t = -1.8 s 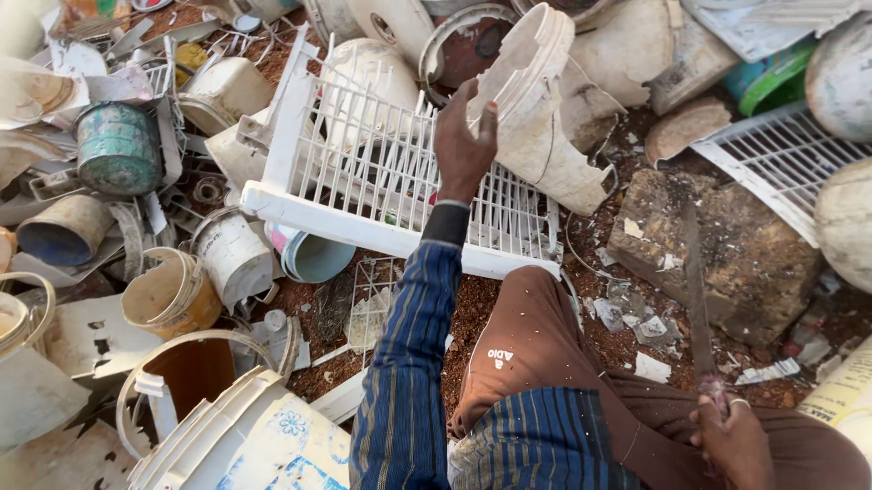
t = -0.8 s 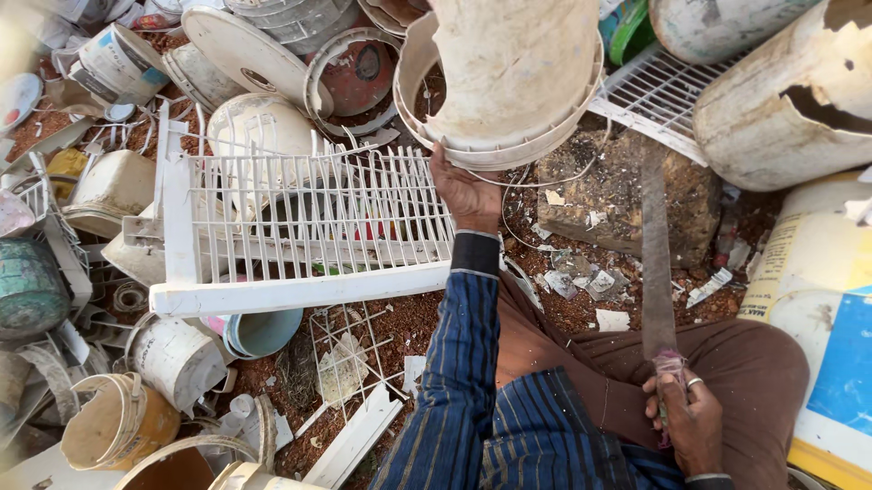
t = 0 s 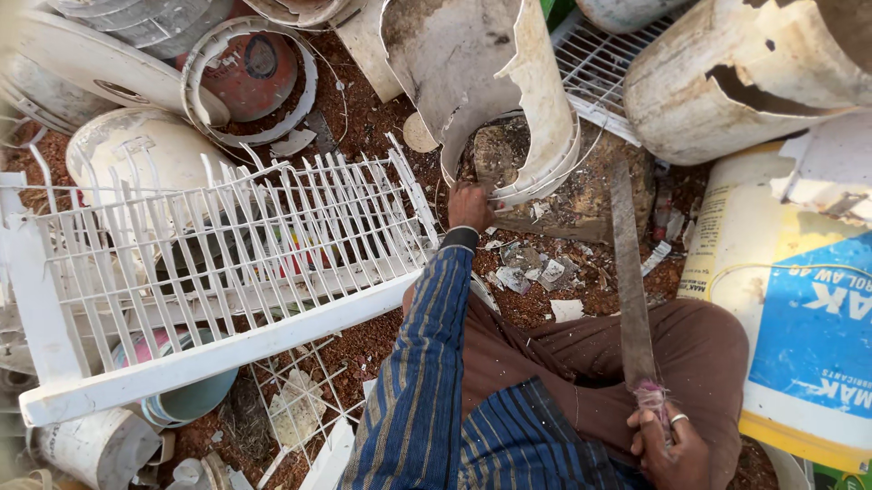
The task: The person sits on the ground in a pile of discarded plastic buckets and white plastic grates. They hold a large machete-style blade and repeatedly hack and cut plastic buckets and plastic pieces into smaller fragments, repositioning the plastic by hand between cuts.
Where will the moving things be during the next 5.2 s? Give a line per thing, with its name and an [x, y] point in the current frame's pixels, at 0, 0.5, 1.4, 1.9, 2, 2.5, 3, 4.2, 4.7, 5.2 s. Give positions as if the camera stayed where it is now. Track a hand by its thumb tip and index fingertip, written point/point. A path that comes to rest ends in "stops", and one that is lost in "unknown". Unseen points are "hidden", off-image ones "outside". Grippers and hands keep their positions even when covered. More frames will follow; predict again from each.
machete with pink wrapped handle: [634, 310] [614, 298] [597, 231] [581, 260] [577, 262] [579, 233] [740, 169] [581, 248] [561, 274] [582, 263]
broken white plastic bucket: [484, 93] [465, 72] [447, 87] [445, 88] [445, 88] [445, 88] [445, 88] [445, 88] [490, 86] [458, 114]
wire bucket handle: [594, 143] [557, 96] [548, 115] [542, 126] stops
left hand: [507, 201]/[494, 193] [506, 172]/[498, 172] [501, 172]/[496, 164] [474, 232]/[469, 212] [475, 240]/[471, 221] [487, 259]/[492, 244] [496, 268]/[500, 255] [498, 268]/[503, 254] [488, 262]/[488, 245] [486, 262]/[482, 244]
right hand: [645, 412]/[636, 412] [652, 424]/[667, 408] [642, 362]/[640, 363] [620, 336]/[638, 350] [613, 338]/[628, 356] [607, 316]/[617, 326] [679, 315]/[668, 308] [614, 317]/[615, 335] [592, 341]/[584, 361] [613, 333]/[608, 349]

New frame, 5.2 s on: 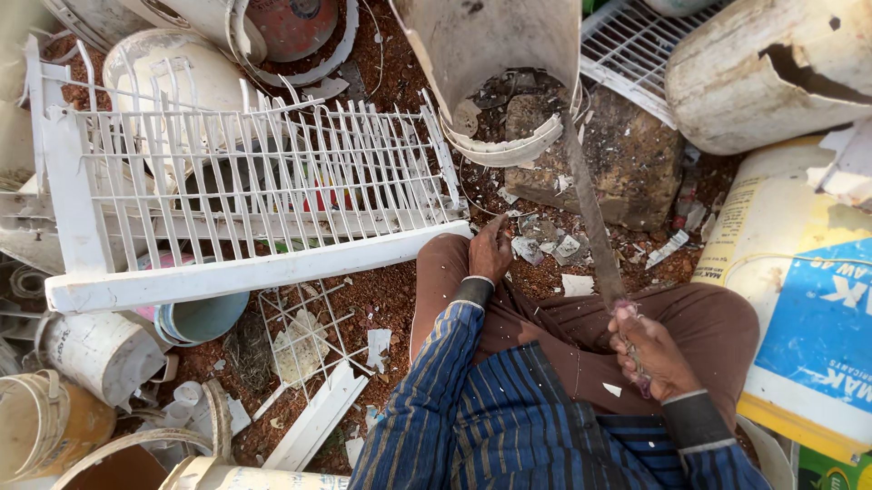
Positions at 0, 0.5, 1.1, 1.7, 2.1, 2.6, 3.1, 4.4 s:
machete with pink wrapped handle: [599, 245] [614, 234] [647, 269] [609, 293] [611, 290] [617, 299] stops
broken white plastic bucket: [497, 61] [497, 61] [497, 61] [502, 50] [490, 40] [580, 126] [589, 201] [477, 97]
wire bucket handle: [585, 92] [585, 92] [585, 92] [606, 102] [563, 161] [459, 306] [502, 336] [681, 206]
left hand: [505, 231]/[504, 213] [506, 235]/[509, 218] [529, 198]/[529, 185] [562, 141]/[561, 125] [529, 91]/[525, 87] outside [540, 73]/[529, 87] [477, 88]/[447, 112]
right hand: [622, 314]/[614, 329] [636, 311]/[637, 325] [656, 354]/[639, 360] [615, 383]/[615, 382] [617, 369]/[631, 364] [615, 271]/[646, 215] [499, 331]/[531, 285] [774, 147]/[742, 161]

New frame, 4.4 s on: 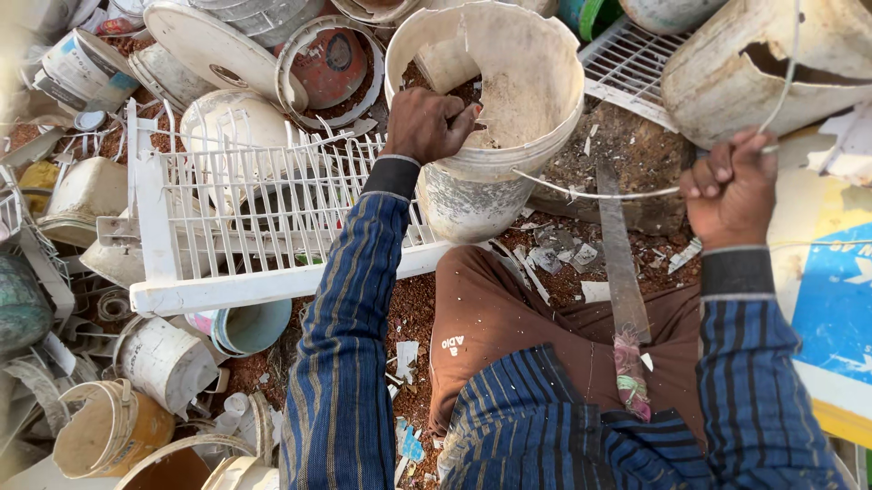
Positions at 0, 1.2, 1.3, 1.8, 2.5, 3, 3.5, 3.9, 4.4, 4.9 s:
machete with pink wrapped handle: [623, 286] [623, 286] [623, 286] [623, 286] [623, 286] [623, 286] [623, 286] [637, 325] [633, 307] [672, 285]
broken white plastic bucket: [484, 120] [464, 119] [441, 128] [426, 160] [426, 160] [426, 160] [426, 160] [426, 160] [441, 151] [541, 66]
wire bucket handle: [668, 191] [633, 78] [595, 189] [654, 292] [805, 400] outside hidden hidden hidden hidden
left hand: [476, 108]/[453, 132] [403, 92]/[390, 62] [395, 89]/[381, 72] [632, 259]/[650, 237] [768, 355]/[741, 370] outside [758, 427]/[764, 414] [503, 160]/[498, 124] [395, 139]/[370, 104] [507, 120]/[502, 115]
right hand: [762, 133]/[735, 150] [664, 64]/[645, 82] [652, 184]/[637, 178] [664, 296]/[664, 288] [818, 416]/[788, 402] outside outside [636, 376]/[665, 355] [633, 402]/[652, 388] [666, 382]/[673, 378]

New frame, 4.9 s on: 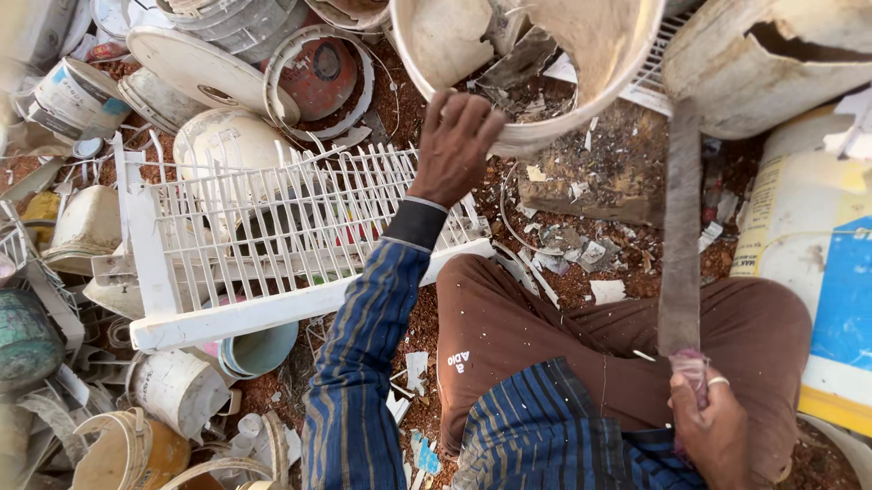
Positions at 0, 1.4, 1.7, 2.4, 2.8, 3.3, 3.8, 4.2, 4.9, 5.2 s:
machete with pink wrapped handle: [680, 279] [611, 224] [621, 213] [618, 209] [625, 158] [619, 158] [646, 278] [733, 179] [784, 150] [714, 223]
broken white plastic bucket: [531, 61] [516, 44] [556, 33] [531, 57] [536, 61] [524, 68] [533, 56] [604, 43] [502, 59] [438, 56]
left hand: [500, 124]/[494, 120] [538, 77]/[518, 43] [557, 68]/[550, 31] [537, 76]/[531, 49] [536, 71]/[528, 42] [513, 82]/[510, 52] [484, 130]/[483, 106] [512, 116]/[518, 111] [483, 129]/[492, 124] [447, 127]/[454, 120]
right hand: [680, 377]/[686, 371] [605, 258]/[619, 280] [616, 278]/[617, 276] [617, 257]/[616, 275] [633, 245]/[630, 278] [647, 251]/[643, 287] [685, 352]/[685, 388] [736, 340]/[704, 347] [761, 272]/[730, 296] [703, 333]/[680, 347]

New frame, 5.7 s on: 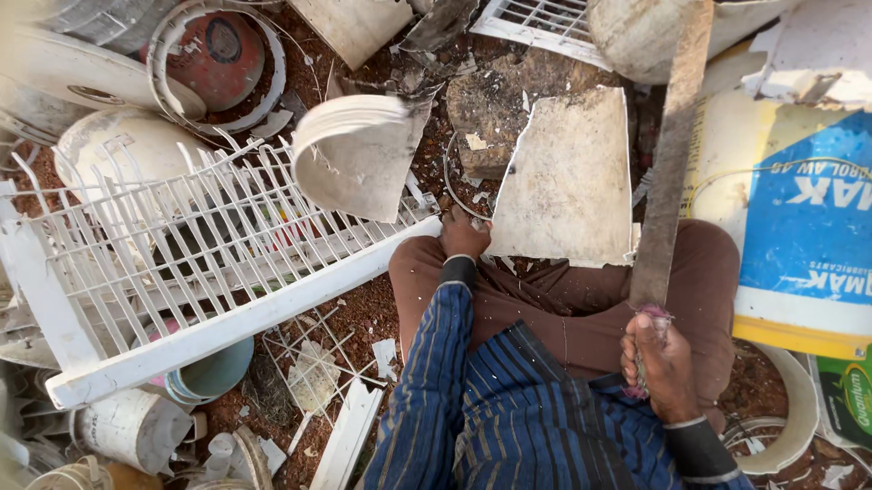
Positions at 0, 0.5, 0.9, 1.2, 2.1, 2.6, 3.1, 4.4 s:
machete with pink wrapped handle: [664, 197] [646, 196] [617, 159] [663, 74] [579, 162] [644, 166] [610, 179] hidden
broken white plastic bucket: [361, 152] [445, 141] [358, 151] [400, 135] stops
large off-white plastic shard: [565, 177] [507, 130] [435, 97] [471, 57] [488, 99] [529, 65] [526, 64] hidden
left hand: [483, 220]/[449, 198] [431, 211]/[424, 213] [407, 180]/[399, 180] [437, 110]/[430, 113] [468, 177]/[457, 170] [535, 136]/[517, 144] [536, 102]/[510, 126] outside
right hand: [643, 321]/[629, 333] [639, 327]/[622, 335] [612, 304]/[601, 311] [617, 236]/[604, 233] [595, 258]/[596, 278] [645, 280]/[639, 301] [634, 291]/[635, 316] [646, 217]/[630, 233]

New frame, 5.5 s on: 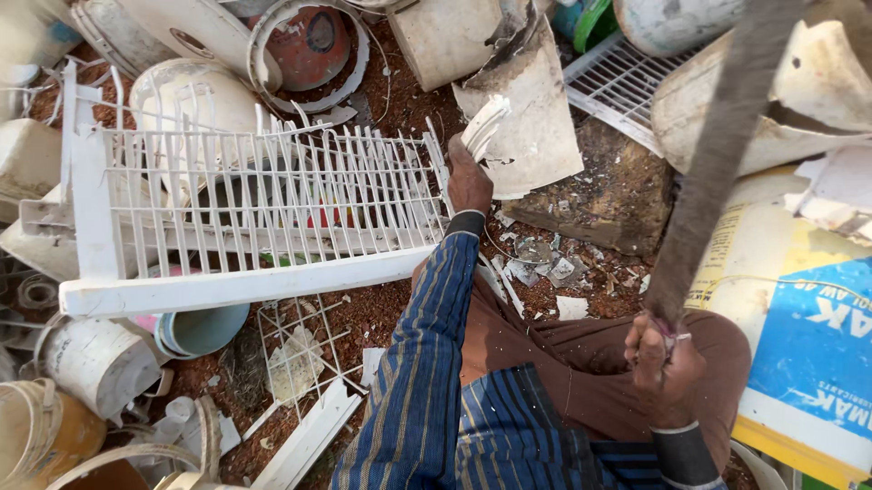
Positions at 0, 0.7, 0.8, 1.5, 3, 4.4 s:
machete with pink wrapped handle: [704, 184] [622, 271] [640, 286] [667, 294] [652, 260] [580, 253]
broken white plastic bucket: [515, 125] [469, 192] [459, 197] [501, 114] hidden hidden
jagged dirty plastic shard: hidden [537, 115] [537, 115] [555, 126] hidden hidden
white plastic grate rack: [259, 204] [259, 204] [259, 204] [259, 204] [272, 206] [309, 189]
left hand: [471, 161]/[448, 132] [448, 197]/[424, 177] [435, 191]/[411, 175] [509, 134]/[481, 118] [267, 284]/[284, 249] [326, 265]/[330, 223]
right hand: [654, 331]/[643, 322] [650, 388]/[650, 406] [659, 404]/[656, 417] [666, 407]/[663, 423] [654, 366]/[649, 378] [614, 360]/[611, 371]

